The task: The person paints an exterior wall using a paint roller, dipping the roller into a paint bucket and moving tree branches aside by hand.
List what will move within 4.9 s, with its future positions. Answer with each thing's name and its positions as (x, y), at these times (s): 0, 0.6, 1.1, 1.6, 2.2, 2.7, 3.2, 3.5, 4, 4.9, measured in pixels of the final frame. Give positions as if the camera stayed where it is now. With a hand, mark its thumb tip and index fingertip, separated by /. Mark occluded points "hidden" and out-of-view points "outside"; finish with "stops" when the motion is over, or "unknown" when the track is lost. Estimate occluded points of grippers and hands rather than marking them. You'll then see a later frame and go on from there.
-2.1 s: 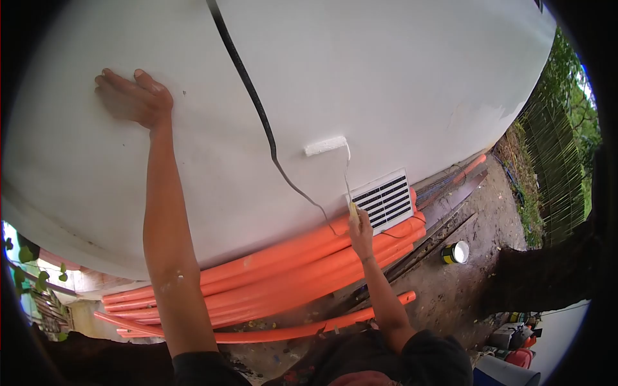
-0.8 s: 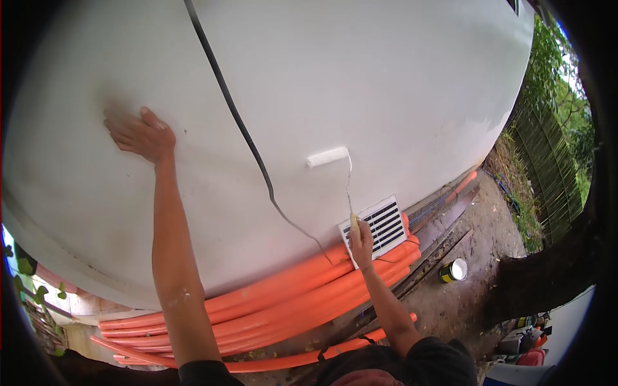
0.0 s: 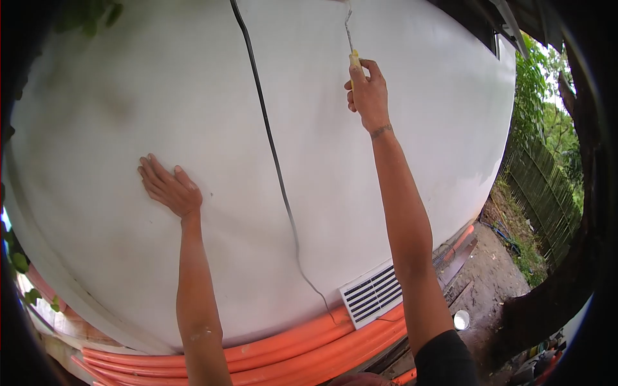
paint roller with yellow handle: (349, 35) (330, 59) (318, 14) (321, 64) (332, 226) (291, 211) (304, 282) (297, 263) (290, 233) (273, 93)
right hand: (354, 67)/(354, 66) (335, 108)/(339, 103) (323, 54)/(325, 52) (326, 113)/(331, 106) (334, 273)/(336, 264) (291, 253)/(289, 247) (308, 308)/(306, 310) (299, 292)/(296, 290) (290, 271)/(287, 268) (276, 150)/(276, 152)

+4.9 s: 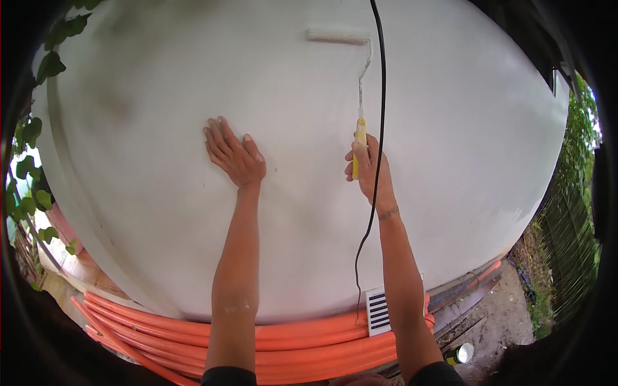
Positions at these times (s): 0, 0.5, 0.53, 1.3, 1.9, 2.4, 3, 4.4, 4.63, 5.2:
paint roller with yellow handle: (361, 85) (373, 75) (377, 85) (376, 273) (429, 152) (407, 257) (457, 161) (472, 307) (468, 303) (481, 271)
right hand: (356, 140)/(353, 142) (372, 126)/(368, 123) (375, 138)/(371, 135) (373, 305)/(367, 301) (428, 196)/(420, 192) (405, 291)/(401, 288) (455, 197)/(446, 193) (454, 337)/(454, 333) (450, 329)/(449, 327) (455, 310)/(460, 300)

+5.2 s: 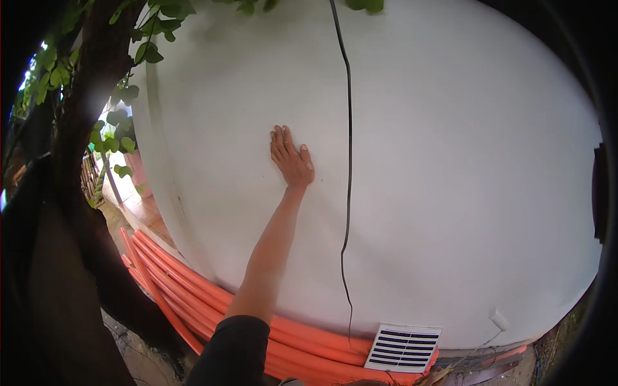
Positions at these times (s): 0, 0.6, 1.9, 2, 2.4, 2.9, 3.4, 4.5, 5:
paint roller with yellow handle: (483, 344) (491, 323) (471, 314) (461, 313) (462, 309) (483, 309) (493, 317) (485, 306) (488, 302)
leafy tree branch: (251, 6) (234, 3) (196, 95) (182, 101) (139, 144) (181, 126) (196, 118) (153, 142) (169, 136)
left hand: (302, 144)/(285, 127) (150, 17)/(121, 14) (150, 64)/(150, 65) (140, 75)/(139, 76) (127, 98)/(127, 93) (117, 93)/(131, 58) (164, 50)/(173, 53) (131, 54)/(108, 49) outside
right hand: (437, 372)/(450, 365) (448, 351)/(449, 350) (430, 341)/(436, 334) (421, 338)/(421, 336) (428, 333)/(424, 328) (445, 342)/(445, 332) (458, 347)/(450, 338) (452, 338)/(448, 332) (449, 328)/(452, 323)

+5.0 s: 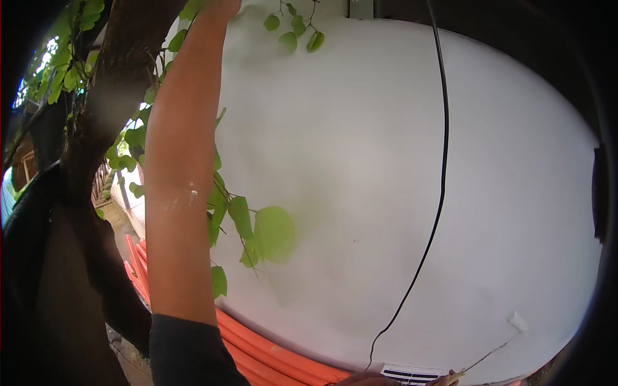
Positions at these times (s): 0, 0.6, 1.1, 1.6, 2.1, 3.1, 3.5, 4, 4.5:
paint roller with yellow handle: (488, 355) (480, 353) (388, 374) (349, 334) (390, 281) (388, 275) (437, 146) (458, 93) (453, 114)
small sprig of green leaves: hidden (198, 51) (86, 294) (157, 346) (188, 364) hidden hidden hidden hidden
left hand: outside outside/(213, 2) (68, 311)/(74, 295) (170, 330)/(161, 323) (242, 377)/(240, 376) (301, 256)/(291, 230) (305, 228)/(287, 205) stops
right hand: (450, 377)/(452, 372) (443, 376)/(443, 367) outside/(356, 385) (328, 369)/(329, 363) (362, 322)/(377, 310) (359, 316)/(374, 306) (412, 205)/(426, 189) (451, 128)/(462, 115) (440, 170)/(451, 154)

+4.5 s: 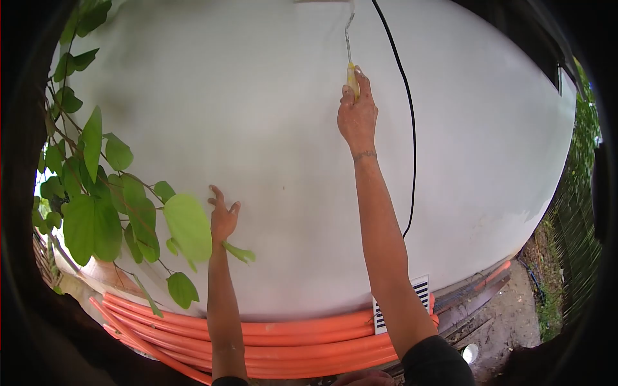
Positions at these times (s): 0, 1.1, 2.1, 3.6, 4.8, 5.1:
paint roller with yellow handle: (348, 37) (309, 332) (476, 362) stops
left hand: (236, 202)/(210, 185) (295, 355)/(297, 357) outside outside (366, 380)/outside (364, 382)/outside
right hand: (348, 90)/(354, 74) (341, 347)/(334, 336) (468, 372)/(470, 374) (471, 365)/(474, 365) (466, 371)/(471, 369) (464, 373)/(469, 371)

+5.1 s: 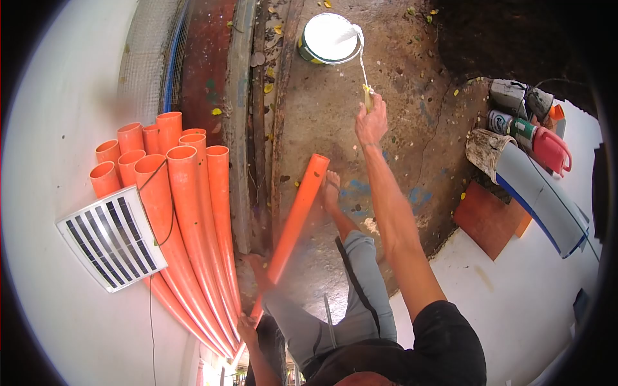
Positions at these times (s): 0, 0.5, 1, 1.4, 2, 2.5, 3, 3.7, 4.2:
paint roller with yellow handle: (362, 60) (368, 65) (370, 60) (437, 247) hidden hidden outside hidden hidden
left hand: (240, 315)/(250, 319) (246, 321)/(254, 324) (237, 330)/(240, 331) (195, 359)/(202, 358) outside outside unknown
right hand: (363, 106)/(371, 93) (372, 109)/(376, 102) (387, 121)/(376, 107) (392, 318)/(367, 291) outside outside outside unknown

